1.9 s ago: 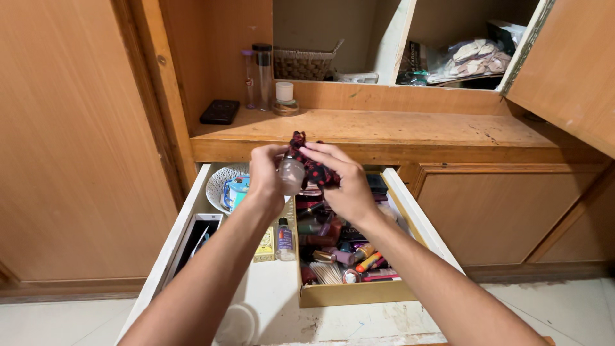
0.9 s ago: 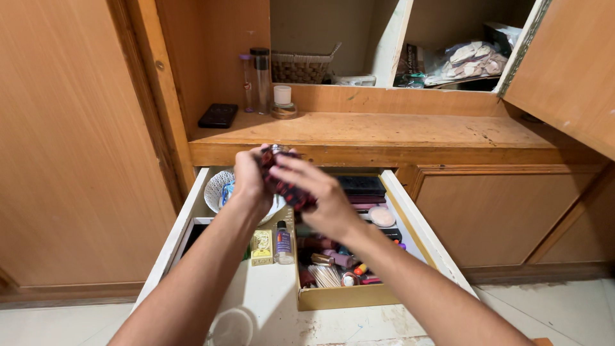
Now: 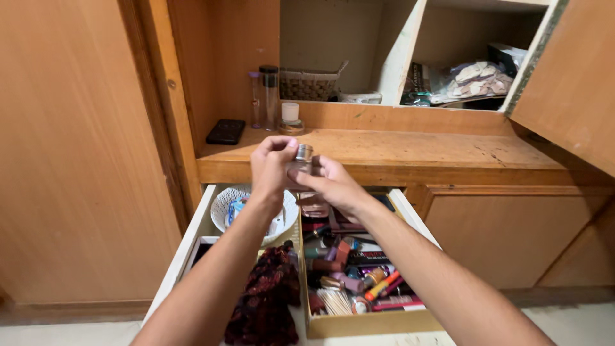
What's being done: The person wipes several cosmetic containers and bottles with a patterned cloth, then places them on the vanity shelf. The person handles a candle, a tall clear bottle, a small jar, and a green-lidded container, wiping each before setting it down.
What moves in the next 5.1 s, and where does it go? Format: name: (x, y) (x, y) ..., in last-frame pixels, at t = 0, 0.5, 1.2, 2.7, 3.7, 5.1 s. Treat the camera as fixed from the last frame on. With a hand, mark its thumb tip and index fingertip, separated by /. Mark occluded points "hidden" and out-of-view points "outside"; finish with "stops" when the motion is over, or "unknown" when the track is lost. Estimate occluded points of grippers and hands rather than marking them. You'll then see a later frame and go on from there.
small glass bottle with silver cap: (302, 163) (325, 125) (308, 125) (302, 125) (311, 114) (306, 113)
left hand: (293, 140)/(295, 140) (276, 122)/(265, 115) (276, 118)/(248, 108) (263, 120)/(247, 108) (284, 125)/(281, 122) (289, 136)/(284, 136)
right hand: (297, 169)/(296, 166) (311, 123)/(321, 127) (299, 119)/(310, 123) (293, 121)/(305, 122) (316, 128)/(321, 122) (319, 135)/(315, 135)

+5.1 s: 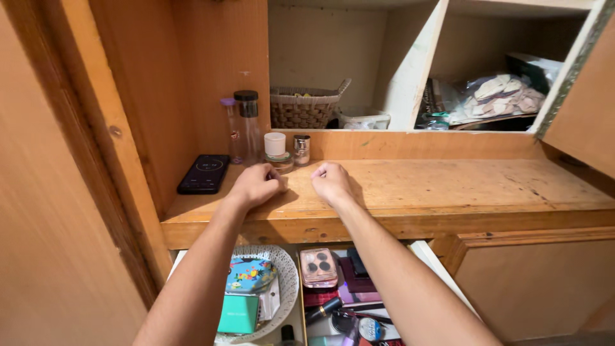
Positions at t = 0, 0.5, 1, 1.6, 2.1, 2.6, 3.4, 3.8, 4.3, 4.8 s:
red and black patterned cloth: hidden outside outside outside (318, 285) (334, 287) (312, 320) (317, 318) (318, 310) (294, 274)
green jar with yellow lid: hidden outside outside outside outside outside outside outside (264, 345) (260, 290)
left hand: (282, 186)/(276, 184) (277, 213)/(277, 212) (254, 287)/(258, 275) outside/(224, 343) outside outside outside outside outside/(255, 344) (268, 281)/(266, 276)
right hand: (319, 179)/(314, 179) (323, 209)/(313, 207) (281, 321)/(269, 308) outside (326, 304)/(327, 286) (339, 305)/(348, 283) outside/(306, 325) outside/(309, 324) (306, 337)/(311, 302) (293, 330)/(290, 290)

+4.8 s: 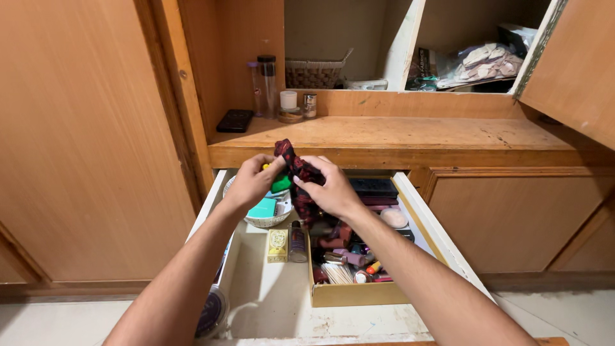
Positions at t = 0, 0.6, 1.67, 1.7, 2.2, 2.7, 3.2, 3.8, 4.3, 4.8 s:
red and black patterned cloth: (301, 181) (307, 172) (314, 175) (313, 173) (315, 162) (324, 163) (319, 160) (318, 169) (317, 147) (304, 164)
green jar with yellow lid: (278, 179) (298, 160) (284, 166) (287, 165) (290, 160) (291, 165) (296, 171) (292, 166) (295, 159) (286, 169)
left hand: (284, 158)/(282, 164) (284, 124)/(299, 139) (299, 146)/(292, 151) (303, 147)/(298, 152) (302, 138)/(305, 144) (310, 148)/(299, 153) (314, 164)/(314, 164) (313, 154)/(309, 156) (283, 124)/(307, 145) (270, 126)/(297, 146)
right hand: (297, 181)/(296, 162) (317, 174)/(312, 152) (326, 176)/(325, 148) (324, 173)/(329, 144) (315, 152)/(308, 140) (341, 155)/(323, 147) (324, 171)/(321, 151) (325, 182)/(313, 148) (316, 153)/(321, 130) (320, 180)/(296, 150)

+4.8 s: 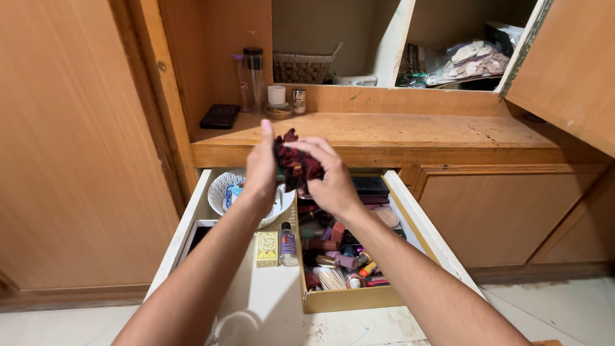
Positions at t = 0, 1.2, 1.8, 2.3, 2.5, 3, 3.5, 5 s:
red and black patterned cloth: (298, 163) (293, 167) (301, 164) (301, 167) (309, 159) (287, 176) (289, 176) (299, 168)
green jar with yellow lid: (279, 168) (271, 156) (279, 153) (278, 147) (286, 153) (266, 148) (269, 148) (278, 155)
left hand: (262, 123)/(289, 145) (265, 133)/(276, 139) (262, 124)/(267, 141) (262, 126)/(273, 140) (281, 129)/(285, 144) (256, 127)/(261, 139) (260, 129)/(265, 142) (270, 131)/(274, 141)
right hand: (314, 181)/(289, 149) (308, 185)/(286, 150) (296, 168)/(301, 142) (293, 168)/(294, 147) (304, 155)/(305, 136) (279, 171)/(278, 149) (284, 176)/(280, 148) (300, 181)/(293, 148)

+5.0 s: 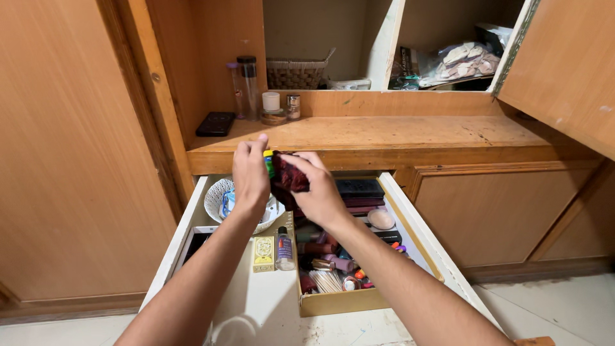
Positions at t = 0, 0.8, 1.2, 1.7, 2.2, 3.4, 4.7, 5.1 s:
red and black patterned cloth: (289, 175) (311, 165) (292, 171) (296, 174) (297, 177) (310, 159) (279, 150) (278, 146)
green jar with yellow lid: (269, 163) (290, 161) (275, 154) (275, 158) (275, 159) (284, 146) (261, 120) (254, 118)
left hand: (260, 139)/(264, 149) (297, 181)/(291, 143) (282, 170)/(275, 132) (277, 174)/(274, 134) (277, 172)/(274, 133) (294, 158)/(284, 136) (260, 132)/(258, 106) (253, 128)/(252, 109)
right hand: (291, 188)/(283, 156) (318, 175)/(302, 144) (303, 193)/(278, 161) (305, 196)/(284, 168) (308, 195)/(282, 165) (304, 161)/(306, 135) (267, 129)/(273, 134) (263, 127)/(265, 131)

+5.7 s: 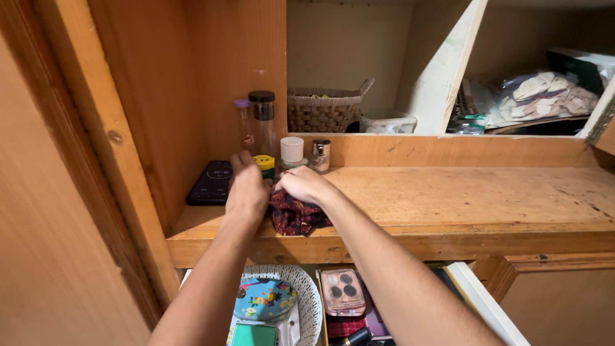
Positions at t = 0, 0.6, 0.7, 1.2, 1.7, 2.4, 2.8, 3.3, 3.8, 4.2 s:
red and black patterned cloth: (297, 211) (297, 209) (298, 212) (297, 281) outside outside outside (402, 233) (356, 226) (363, 225)
left hand: (269, 183)/(249, 159) (270, 182)/(246, 161) (271, 190)/(257, 176) (270, 257)/(266, 254) outside outside outside/(294, 290) (362, 211)/(340, 200) (317, 160)/(330, 168) (302, 151)/(337, 160)
right hand: (281, 183)/(274, 186) (286, 181)/(292, 187) (289, 181)/(293, 186) (278, 246)/(288, 250) outside outside (338, 290)/(316, 296) (448, 193)/(415, 193) (345, 226)/(354, 177) (361, 195)/(348, 166)

